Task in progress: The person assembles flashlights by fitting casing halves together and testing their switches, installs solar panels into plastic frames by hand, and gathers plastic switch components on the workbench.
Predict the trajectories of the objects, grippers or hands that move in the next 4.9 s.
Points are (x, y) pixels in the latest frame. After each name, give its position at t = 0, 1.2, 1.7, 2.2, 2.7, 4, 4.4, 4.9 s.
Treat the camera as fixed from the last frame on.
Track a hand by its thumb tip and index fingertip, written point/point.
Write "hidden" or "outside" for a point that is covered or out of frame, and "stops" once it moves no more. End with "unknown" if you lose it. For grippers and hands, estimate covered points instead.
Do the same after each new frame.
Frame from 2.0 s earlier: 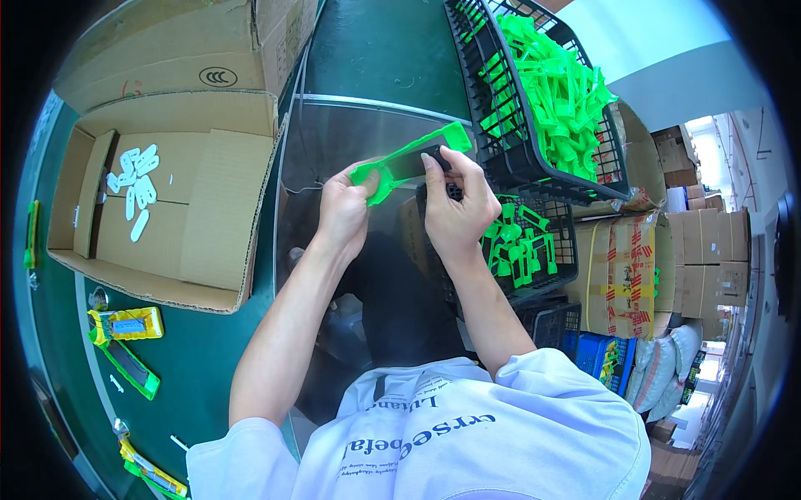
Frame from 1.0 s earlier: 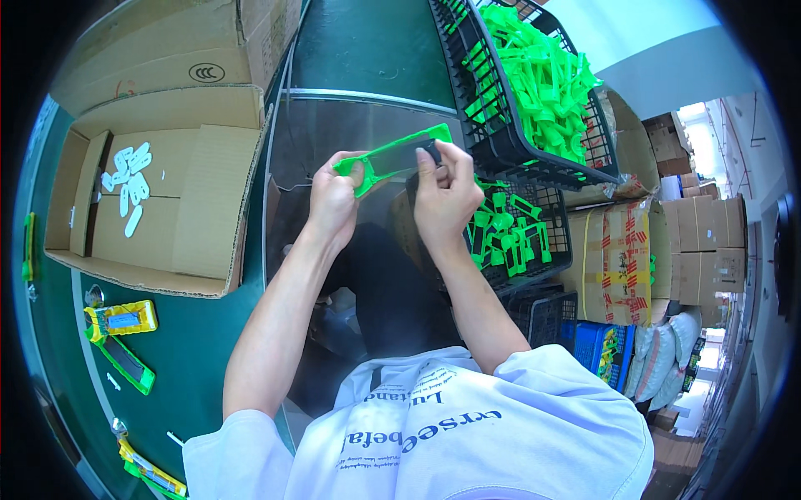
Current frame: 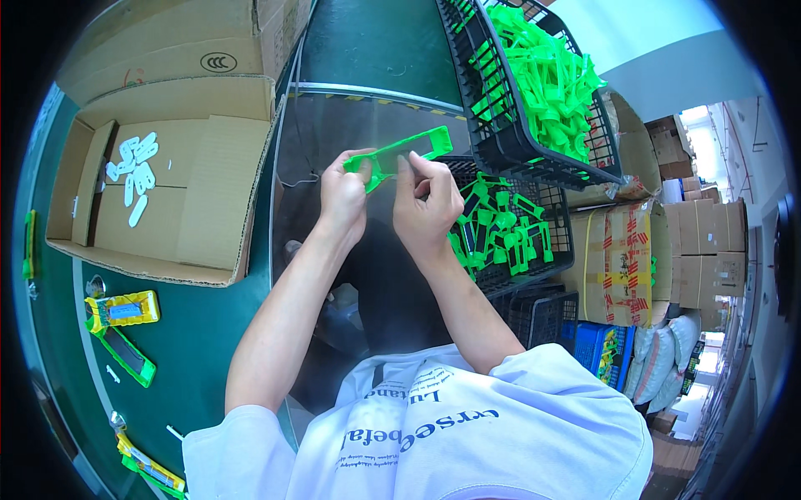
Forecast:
green plastic casing frame: (396, 156) (399, 155) (391, 157) (411, 173) (409, 181) (431, 195) (437, 201) (436, 203)
small black solar panel: (402, 155) (405, 153) (400, 159) (416, 173) (418, 182) (438, 193) (444, 200) (447, 202)
left hand: (369, 162)/(375, 152) (369, 150)/(376, 146) (362, 154)/(368, 148) (380, 162)/(382, 157) (402, 178)/(385, 170) (411, 188)/(402, 155) (412, 192)/(406, 164) (425, 202)/(418, 168)
right hand: (402, 162)/(412, 159) (422, 149)/(433, 148) (426, 157)/(438, 152) (446, 175)/(456, 180) (445, 185)/(458, 190) (453, 219)/(477, 175) (462, 222)/(482, 182) (456, 222)/(478, 187)

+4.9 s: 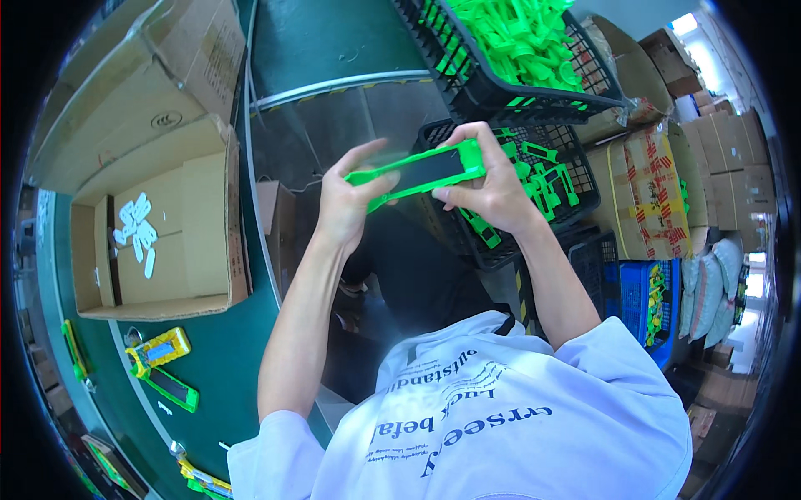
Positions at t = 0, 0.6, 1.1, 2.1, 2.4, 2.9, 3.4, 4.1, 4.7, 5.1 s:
green and yellow flashlight: hidden hidden (65, 385) (73, 359) (76, 350) (329, 493) (320, 485) (330, 493) (321, 489) (313, 480)
left hand: (402, 177)/(390, 145) (402, 199)/(388, 177) (399, 257)/(388, 264) (86, 363)/(73, 369) (91, 365)/(80, 370) (306, 464)/(299, 441) (327, 439)/(290, 446) (330, 465)/(296, 455) (336, 443)/(290, 451) (336, 433)/(287, 440)
right hand: (439, 190)/(452, 146) (458, 274)/(460, 273) (371, 307)/(357, 294) (241, 373)/(246, 366) (253, 358)/(254, 354) (277, 417)/(295, 437) (288, 424)/(294, 433) (295, 418)/(302, 435) (296, 436)/(291, 436) (300, 426)/(287, 423)

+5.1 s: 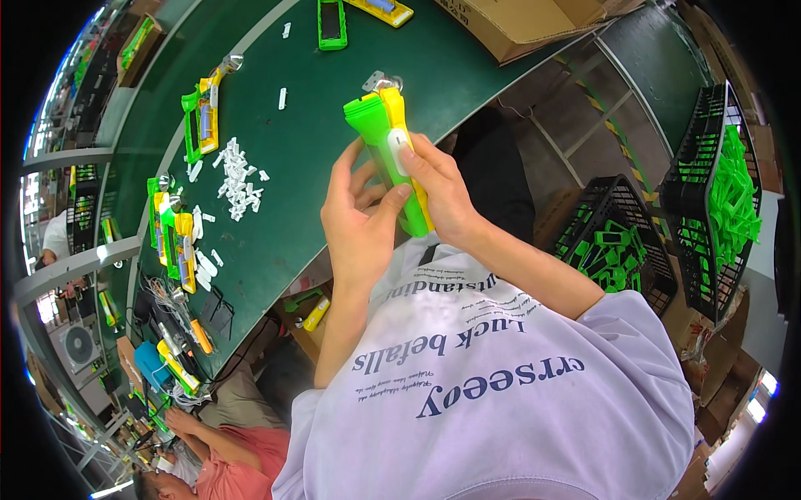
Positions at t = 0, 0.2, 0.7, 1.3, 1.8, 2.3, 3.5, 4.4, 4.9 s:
green and yellow flashlight: (393, 159) (377, 163) (381, 175) (404, 159) (404, 162) (395, 177) (384, 172) (377, 186) (392, 213)
white oval plastic cover: hidden hidden hidden (201, 256) (262, 242) (346, 193) hidden hidden (433, 185)
left hand: (407, 189)/(363, 143) (404, 191)/(362, 150) (316, 188)/(310, 184) (208, 260)/(203, 257) (264, 248)/(250, 231) (348, 199)/(333, 184) (400, 159)/(393, 160) (404, 161)/(383, 149) (338, 122)/(335, 135)
right hand: (402, 146)/(380, 139) (402, 154)/(381, 145) (388, 195)/(394, 161) (402, 180)/(413, 149) (404, 187)/(408, 153) (403, 204)/(398, 167) (400, 212)/(411, 185) (400, 217)/(416, 184) (422, 223)/(410, 221)

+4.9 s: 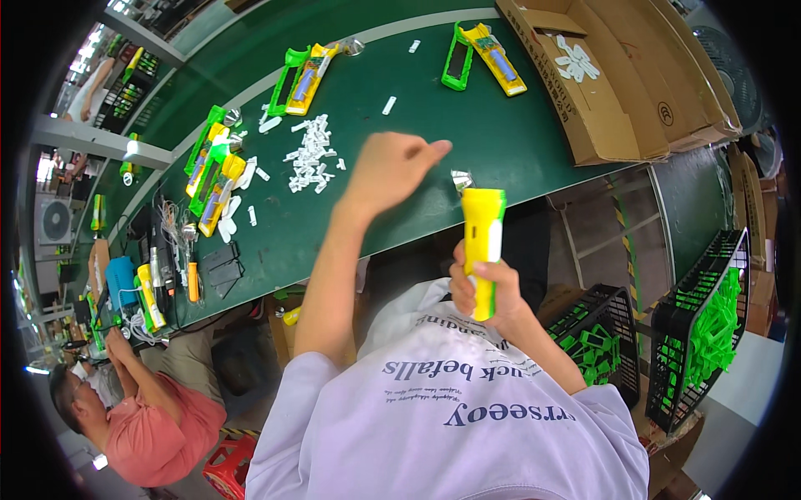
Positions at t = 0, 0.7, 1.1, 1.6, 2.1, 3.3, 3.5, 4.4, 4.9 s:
green and yellow flashlight: (483, 250) (501, 227) (520, 234) (516, 240) (514, 244) (497, 252) (498, 253) (460, 175) (244, 25)
white oval plastic cover: (494, 240) (507, 226) (554, 229) (548, 238) (542, 240) (520, 246) (522, 247) (453, 159) hidden
small white switch button: hidden (384, 168) (517, 233) (524, 232) (517, 223) hidden hidden hidden hidden
left hand: (437, 151)/(424, 160) (381, 173)/(377, 169) (514, 234)/(518, 227) (522, 234)/(519, 225) (521, 228)/(519, 199) (498, 220)/(513, 216) (499, 221)/(515, 215) (424, 204)/(425, 153) (244, 33)/(231, 54)
right hand: (475, 267)/(461, 262) (491, 251)/(469, 241) (552, 258)/(509, 256) (539, 273)/(500, 263) (525, 270)/(496, 265) (489, 271)/(477, 262) (493, 275)/(479, 265) (499, 209)/(498, 160) (486, 190)/(485, 168)

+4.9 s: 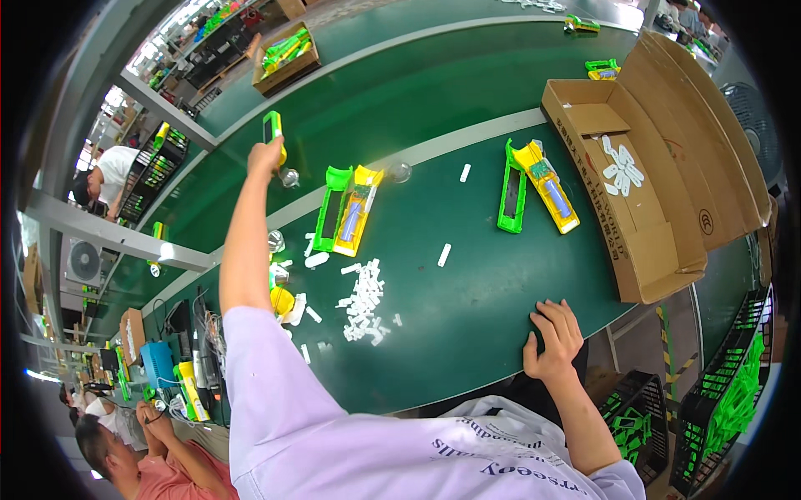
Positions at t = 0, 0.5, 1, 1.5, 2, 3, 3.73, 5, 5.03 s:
green and yellow flashlight: (274, 137) hidden hidden hidden hidden hidden (215, 209) stops
right hand: (532, 335)/(533, 316) (547, 319)/(542, 305) (435, 362)/(426, 354) (423, 380)/(417, 361) (432, 390)/(430, 367) (433, 389)/(436, 368) (425, 373)/(416, 364) (411, 367)/(413, 365) (412, 366)/(413, 365)

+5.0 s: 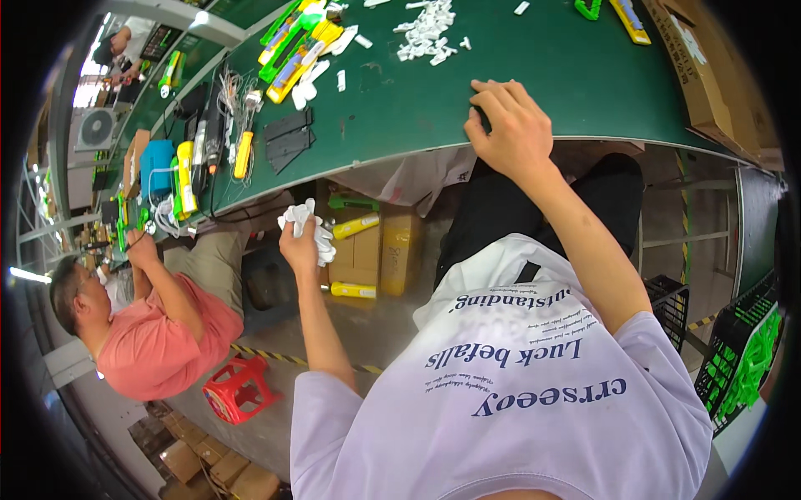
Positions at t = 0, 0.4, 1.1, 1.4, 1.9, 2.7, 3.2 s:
bunch of white plastic pieces: (308, 231) (267, 261) (345, 51) (347, 48) (354, 63) stops
left hand: (311, 217)/(306, 212) (265, 242)/(257, 236) (366, 65)/(343, 64) (378, 67)/(352, 54) (357, 68)/(339, 54) (327, 49)/(324, 57) (586, 262)/(588, 251)
right hand: (477, 110)/(480, 107) (479, 109)/(481, 104) (478, 117)/(481, 111) (479, 116)/(481, 109) (478, 116)/(481, 109) (478, 116)/(480, 110) (511, 152)/(515, 143)

